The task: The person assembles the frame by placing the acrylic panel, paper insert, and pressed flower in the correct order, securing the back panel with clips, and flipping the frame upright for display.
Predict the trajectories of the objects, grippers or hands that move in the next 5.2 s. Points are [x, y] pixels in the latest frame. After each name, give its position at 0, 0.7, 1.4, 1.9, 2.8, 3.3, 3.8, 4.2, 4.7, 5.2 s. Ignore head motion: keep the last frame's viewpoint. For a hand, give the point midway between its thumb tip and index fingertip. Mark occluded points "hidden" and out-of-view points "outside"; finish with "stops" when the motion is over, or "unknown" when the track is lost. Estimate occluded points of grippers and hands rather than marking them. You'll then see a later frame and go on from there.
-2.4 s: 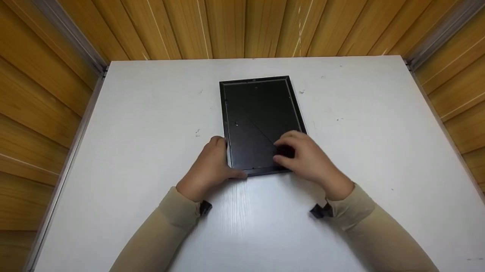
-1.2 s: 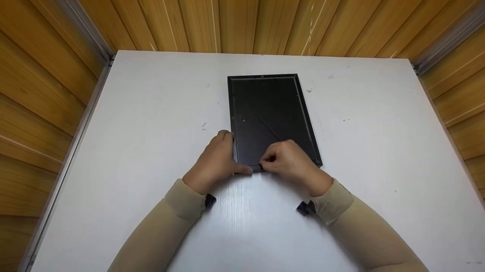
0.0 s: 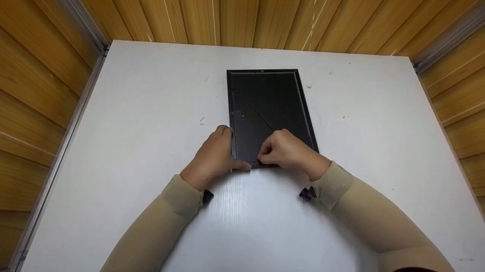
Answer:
left hand: [245, 151] [246, 152] [245, 151] [245, 152] [245, 150] [245, 149] [245, 150] [246, 148] [240, 122] [244, 128]
right hand: [263, 162] [263, 162] [311, 142] [312, 149] [309, 146] [309, 144] [308, 144] [310, 143] [294, 125] [290, 132]

